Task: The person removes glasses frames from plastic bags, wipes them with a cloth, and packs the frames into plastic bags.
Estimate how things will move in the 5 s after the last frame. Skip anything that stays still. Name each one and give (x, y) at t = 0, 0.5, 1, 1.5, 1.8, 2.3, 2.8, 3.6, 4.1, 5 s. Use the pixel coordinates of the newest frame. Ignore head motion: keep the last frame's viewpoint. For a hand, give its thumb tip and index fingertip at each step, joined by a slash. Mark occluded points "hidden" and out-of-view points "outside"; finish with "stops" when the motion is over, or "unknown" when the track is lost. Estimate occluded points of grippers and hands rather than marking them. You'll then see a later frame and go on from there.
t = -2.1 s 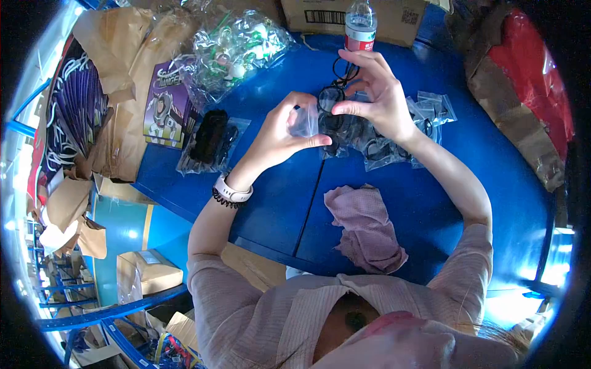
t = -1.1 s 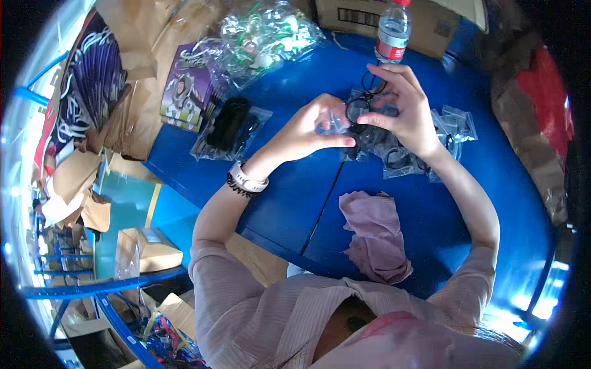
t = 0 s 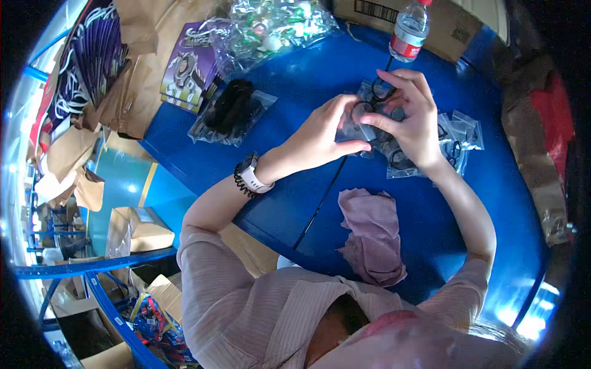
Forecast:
black round glasses frame: (372, 100) (366, 101) (369, 109) (365, 110) (365, 109) (365, 119) (371, 143) (353, 157) (372, 144) (372, 151)
clear zip bag: (356, 127) (355, 123) (352, 122) (347, 134) (340, 142) (368, 154) (374, 160) (354, 152) (371, 139) (371, 146)
left hand: (364, 147)/(364, 104) (363, 138)/(365, 95) (362, 137)/(363, 93) (367, 141)/(363, 97) (347, 109)/(356, 97) (350, 113)/(352, 111) (357, 124)/(353, 120) (359, 127)/(357, 118) (353, 113)/(354, 107) (356, 124)/(357, 122)
right hand: (365, 120)/(380, 75) (376, 105)/(374, 74) (373, 115)/(374, 98) (373, 117)/(375, 98) (370, 118)/(371, 89) (380, 125)/(372, 84) (378, 132)/(370, 109) (380, 138)/(376, 129) (386, 114)/(380, 89) (379, 121)/(373, 99)

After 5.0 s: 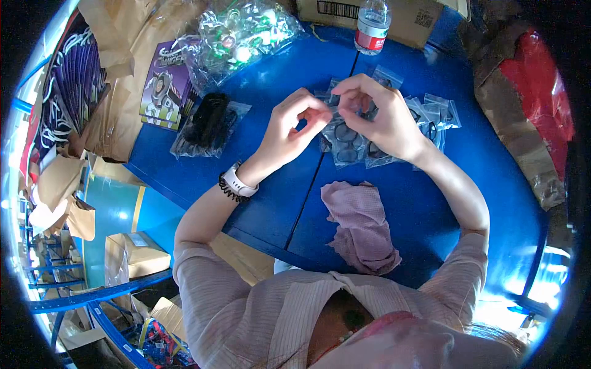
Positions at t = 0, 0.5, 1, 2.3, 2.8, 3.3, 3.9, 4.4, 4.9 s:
black round glasses frame: (345, 143) (345, 147) (342, 144) (339, 101) stops
clear zip bag: (344, 138) (345, 143) (340, 138) (339, 99) stops
black plastic case: (207, 118) (207, 118) (207, 118) (275, 76) (261, 80) stops
bunch of bagged glasses frames: (214, 133) (214, 133) (214, 133) (214, 133) (214, 133) (228, 139) (254, 149) (231, 145) (231, 145)
clear zip bag: hidden hidden hidden hidden hidden hidden hidden (266, 136) (293, 136)
black round glasses frame: hidden hidden hidden hidden hidden hidden hidden (265, 139) (293, 134)
left hand: (327, 119)/(327, 117) (328, 123)/(325, 126) (319, 123)/(309, 130) (278, 86)/(266, 62) (225, 107)/(198, 92) (245, 130)/(214, 122) (280, 140)/(267, 120) (284, 107)/(284, 99) (304, 119)/(307, 118)
right hand: (348, 113)/(338, 93) (342, 120)/(333, 98) (349, 108)/(341, 89) (378, 96)/(373, 94) (380, 98)/(377, 97) (407, 97)/(401, 97) (387, 87)/(372, 83) (327, 153)/(307, 143) (325, 137)/(322, 117)

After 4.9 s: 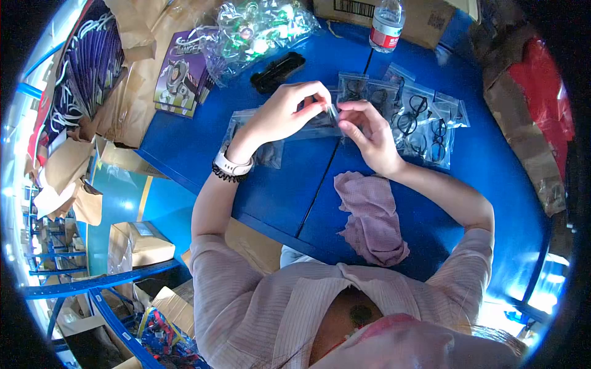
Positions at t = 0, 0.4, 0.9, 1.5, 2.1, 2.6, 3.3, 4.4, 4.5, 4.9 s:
clear zip bag: (309, 125) (336, 97) (336, 102) (336, 117) (332, 112) (340, 134) (338, 151) (351, 109) (339, 99) (291, 90)
black round glasses frame: (309, 123) (336, 98) hidden hidden hidden (334, 135) (333, 146) (359, 105) (372, 86) (359, 96)
left hand: (321, 108)/(324, 108) (329, 117)/(325, 115) (340, 126)/(329, 127) (328, 134)/(314, 135) (337, 147)/(328, 141) (331, 135)/(336, 113) (322, 164)/(321, 147) (322, 133)/(333, 111) (314, 129)/(324, 106) (312, 105)/(312, 63)
right hand: (340, 128)/(339, 108) (341, 128)/(344, 106) (342, 132)/(346, 115) (346, 138)/(337, 133) (355, 145)/(348, 136) (348, 144)/(332, 128) (340, 148)/(330, 142) (383, 97)/(380, 83) (394, 83)/(393, 68) (391, 97)/(385, 80)

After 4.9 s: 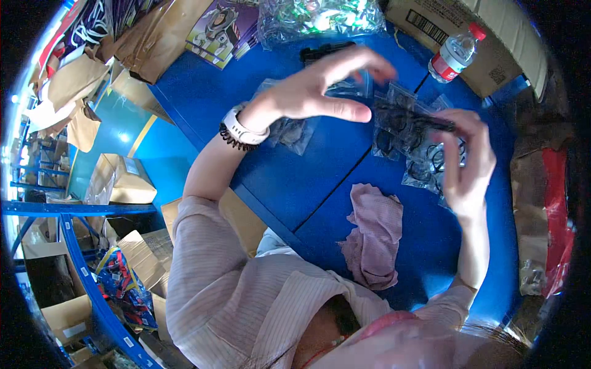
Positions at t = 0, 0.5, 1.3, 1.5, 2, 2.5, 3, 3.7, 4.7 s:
black round glasses frame: (418, 118) (386, 123) (385, 114) (390, 138) (383, 160) (374, 171) (377, 164) (389, 163) (364, 168)
left hand: (374, 107)/(391, 65) (377, 127)/(388, 125) (380, 116)/(384, 118) (381, 135)/(384, 137) (377, 151)/(382, 147) (385, 148)/(393, 142) (382, 148)/(391, 141) (384, 148)/(387, 138) unknown
right hand: (448, 133)/(451, 116) (411, 141)/(417, 119) (383, 203)/(384, 193) (388, 191)/(392, 186) (402, 170)/(404, 160) (371, 184)/(376, 174) (376, 183)/(383, 170) (404, 169)/(422, 155) (394, 169)/(405, 152)

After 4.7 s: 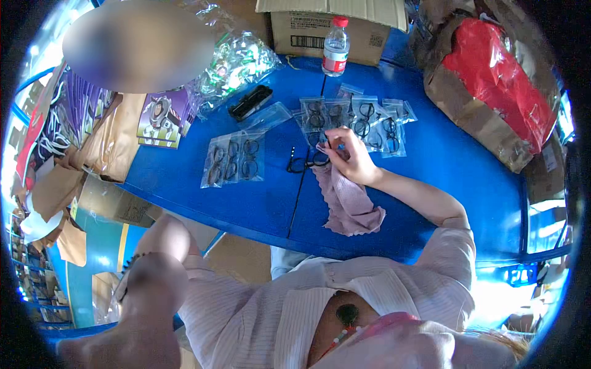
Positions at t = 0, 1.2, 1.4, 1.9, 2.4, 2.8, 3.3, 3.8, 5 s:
black round glasses frame: (308, 162) (308, 164) (309, 165) (307, 167) (307, 169) (307, 169) (313, 154) (308, 140) (308, 141)
pink cleaning cloth: (348, 199) (348, 201) (350, 202) (348, 203) (348, 202) (348, 202) (347, 195) (343, 192) (339, 189)
right hand: (329, 151)/(327, 134) (327, 153)/(325, 135) (327, 155)/(324, 136) (326, 154)/(319, 137) (328, 155)/(321, 137) (325, 152)/(318, 134) (330, 147)/(325, 130) (328, 143)/(330, 123) (322, 146)/(313, 130)

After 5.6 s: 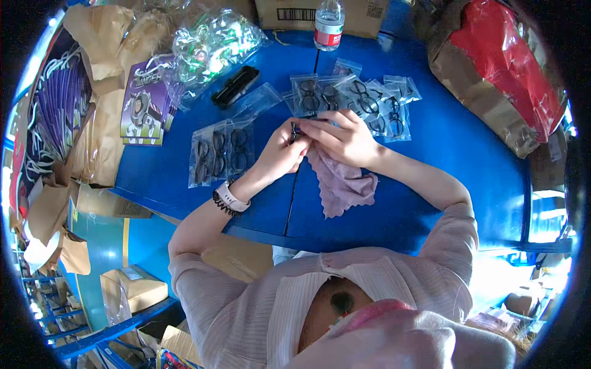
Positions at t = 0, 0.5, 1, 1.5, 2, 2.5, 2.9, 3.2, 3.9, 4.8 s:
left hand: (305, 136)/(308, 130) (304, 137)/(309, 133) (303, 135)/(309, 129) (303, 136)/(308, 129) (303, 133)/(308, 129) (298, 122)/(309, 128) stops

